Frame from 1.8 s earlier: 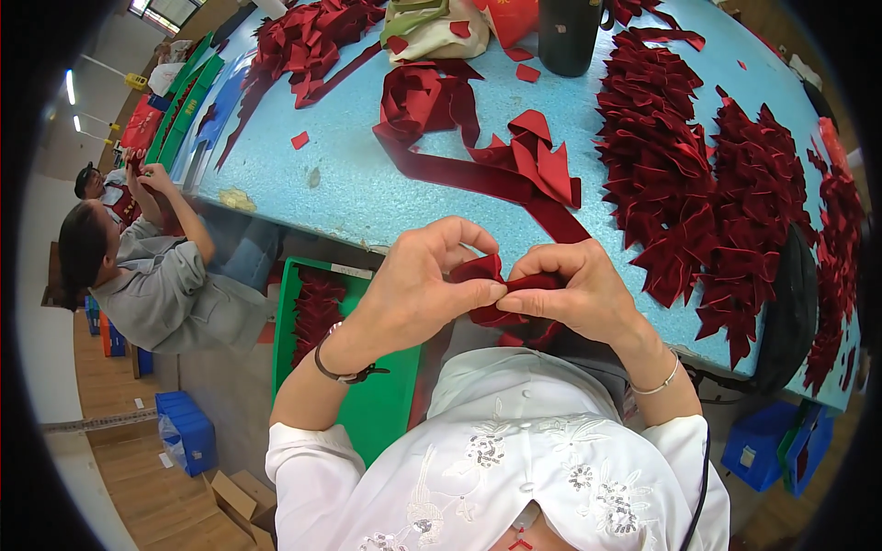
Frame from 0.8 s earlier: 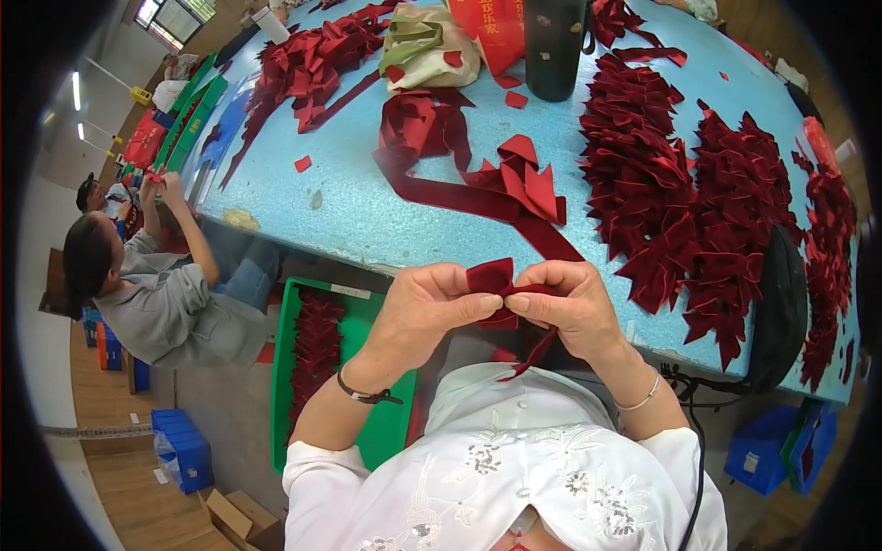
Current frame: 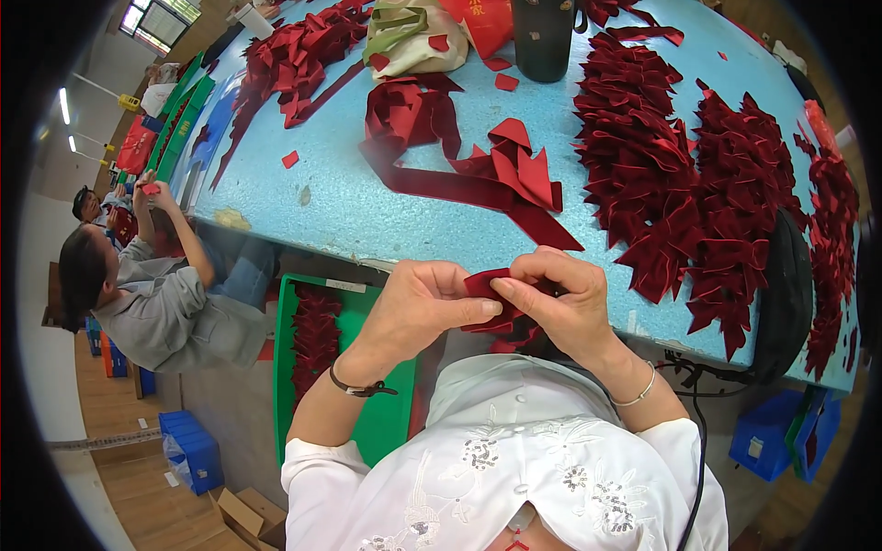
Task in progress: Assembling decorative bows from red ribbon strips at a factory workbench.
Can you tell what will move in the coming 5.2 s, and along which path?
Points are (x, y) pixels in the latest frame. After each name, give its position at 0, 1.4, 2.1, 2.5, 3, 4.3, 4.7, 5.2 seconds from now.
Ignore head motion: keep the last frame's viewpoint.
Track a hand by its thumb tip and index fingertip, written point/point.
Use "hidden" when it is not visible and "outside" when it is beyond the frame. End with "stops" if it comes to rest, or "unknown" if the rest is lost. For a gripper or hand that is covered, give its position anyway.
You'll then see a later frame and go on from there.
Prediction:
red velvet ribbon bow: (493, 295) (485, 300) (461, 308) (465, 314) (481, 301) (523, 262) (544, 287) (564, 289)
left hand: (488, 307)/(485, 298) (476, 314)/(477, 295) (452, 321)/(459, 295) (451, 328)/(462, 304) (469, 311)/(474, 297) (515, 261)/(518, 242) (547, 286)/(549, 265) (557, 293)/(553, 262)
right hand: (501, 288)/(509, 279) (519, 304)/(517, 289) (519, 318)/(524, 312) (523, 304)/(532, 315) (529, 308)/(539, 303) (528, 323)/(533, 318) (560, 269)/(557, 260) (573, 257)/(566, 255)

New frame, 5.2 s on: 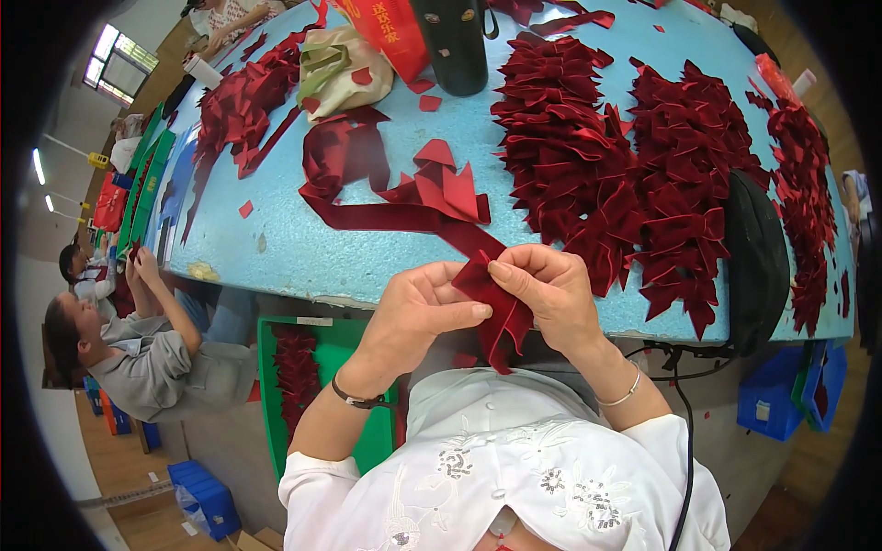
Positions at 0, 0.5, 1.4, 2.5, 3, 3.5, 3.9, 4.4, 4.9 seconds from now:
red velvet ribbon bow: (493, 300) (507, 293) (535, 250) (588, 276) (545, 272) (522, 280) (516, 279) (518, 292) (513, 273)
left hand: (484, 306)/(480, 276) (509, 305)/(501, 294) (541, 258)/(536, 247) (589, 297)/(577, 295) (552, 297)/(553, 291) (528, 307)/(534, 303) (521, 307)/(531, 298) (520, 300)/(510, 302) (517, 292)/(524, 285)
right hand: (498, 267)/(493, 267) (500, 262)/(507, 260) (552, 237)/(555, 227) (591, 271)/(594, 263) (543, 268)/(544, 263) (523, 270)/(527, 272) (510, 277)/(520, 271) (514, 263)/(519, 259) (512, 262)/(511, 256)

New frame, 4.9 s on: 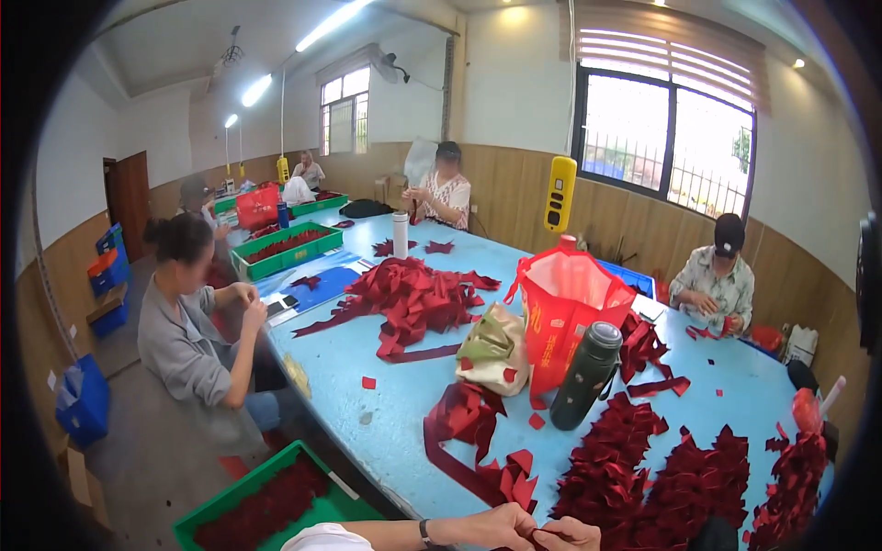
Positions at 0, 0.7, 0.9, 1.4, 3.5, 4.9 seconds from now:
red velvet ribbon bow: (535, 539) (533, 531) (538, 531) (532, 536) (542, 500) (549, 509)
left hand: (529, 549)/(534, 548) (533, 537)/(523, 537) (534, 537)/(531, 537) (532, 536)/(531, 535) (539, 500)/(542, 492) (527, 524)/(527, 508)
right hand: (540, 533)/(541, 530) (546, 525)/(545, 519) (550, 523)/(548, 516) (548, 518)/(544, 524) (549, 505)/(542, 502) (558, 509)/(558, 505)

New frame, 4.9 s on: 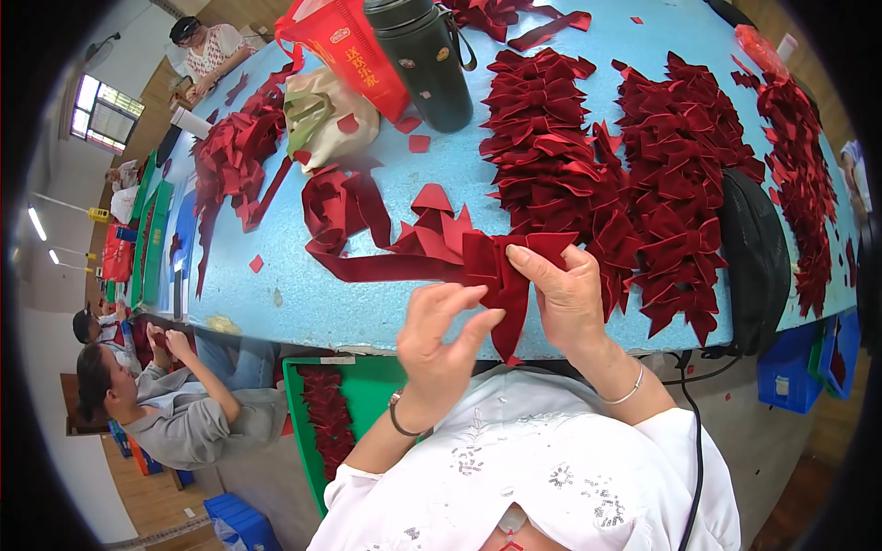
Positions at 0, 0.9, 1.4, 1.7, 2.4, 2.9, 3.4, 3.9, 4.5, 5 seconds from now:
red velvet ribbon bow: (506, 264) (519, 260) (506, 260) (505, 264) (516, 269) (500, 279) (496, 279) (501, 264) (525, 251) (530, 260)
left hand: (490, 308)/(471, 290) (511, 320)/(507, 305) (497, 322)/(491, 306) (495, 311)/(488, 290) (503, 298)/(499, 271) (475, 300)/(486, 280) (476, 307)/(491, 276) (489, 295)/(489, 260) (523, 283)/(513, 257) (499, 292)/(503, 271)
right hand: (518, 259)/(515, 252) (523, 254)/(520, 247) (512, 258)/(510, 253) (511, 263)/(508, 256) (532, 270)/(516, 270) (522, 284)/(500, 281) (505, 291)/(491, 281) (508, 268)/(497, 262) (534, 252)/(522, 251) (539, 265)/(527, 260)

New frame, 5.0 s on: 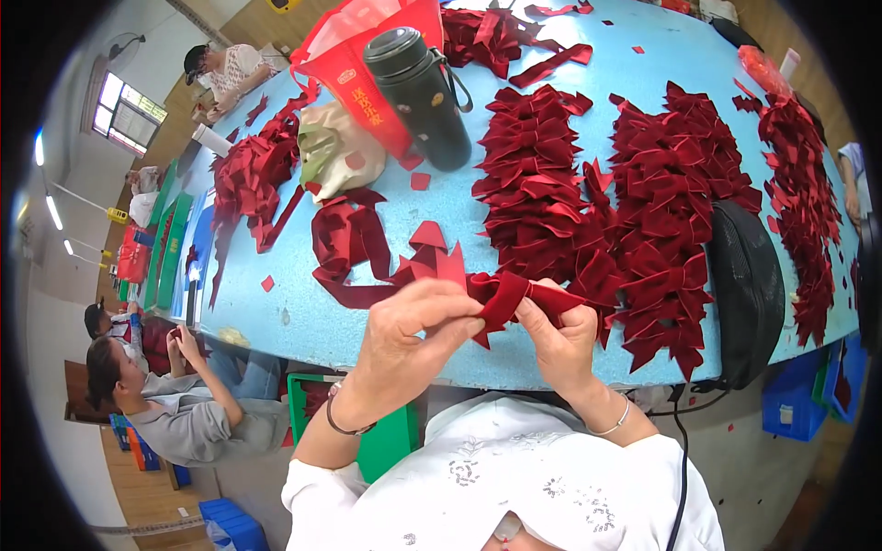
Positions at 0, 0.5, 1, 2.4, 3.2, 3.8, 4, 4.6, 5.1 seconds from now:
red velvet ribbon bow: (507, 298) (507, 299) (503, 303) (493, 282) (503, 299) (495, 304) (491, 302) (482, 299) (497, 289)
left hand: (476, 326)/(479, 307) (477, 313)/(470, 295) (484, 318)/(477, 293) (491, 295)/(489, 275) (490, 307)/(490, 293) (479, 314)/(482, 298) (480, 311)/(484, 295) (478, 309)/(479, 295) (492, 302)/(494, 283)
right hand: (517, 302)/(508, 297) (507, 308)/(502, 295) (500, 312)/(501, 300) (501, 291)/(495, 277) (512, 303)/(510, 293) (505, 308)/(512, 286) (512, 311)/(523, 287) (505, 309)/(506, 294) (508, 307)/(512, 290)

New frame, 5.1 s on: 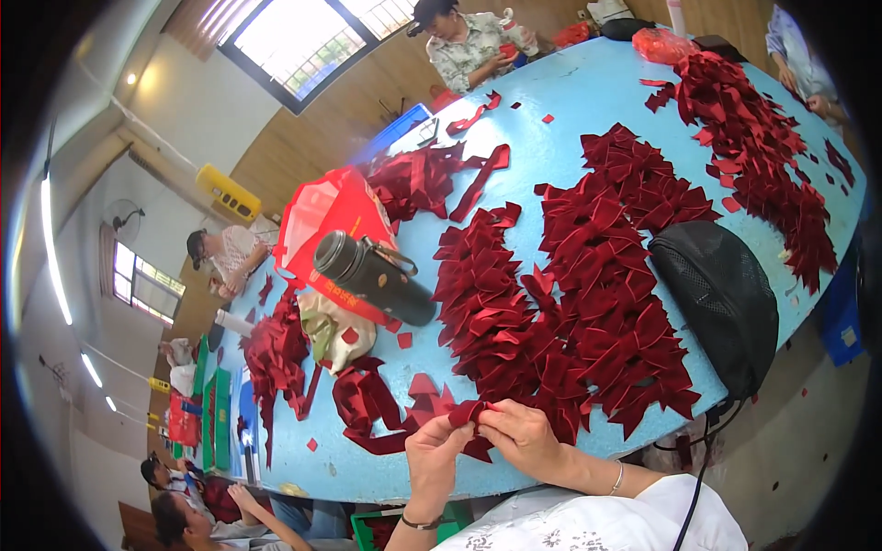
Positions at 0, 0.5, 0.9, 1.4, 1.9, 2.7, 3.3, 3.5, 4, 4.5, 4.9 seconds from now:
left hand: (470, 428)/(468, 413) (472, 422)/(470, 411) (463, 427)/(459, 414) (471, 433)/(464, 412) (465, 438)/(462, 423) (453, 438)/(454, 424) (462, 442)/(434, 413) (459, 445)/(430, 421) (439, 447)/(419, 431) (452, 453)/(435, 440) (464, 469)/(448, 457)
right hand: (484, 428)/(480, 415) (487, 425)/(487, 410) (484, 434)/(483, 420) (482, 427)/(479, 410) (480, 436)/(476, 421) (475, 445)/(467, 429) (481, 439)/(468, 425) (484, 436)/(469, 424) (494, 433)/(477, 423) stops

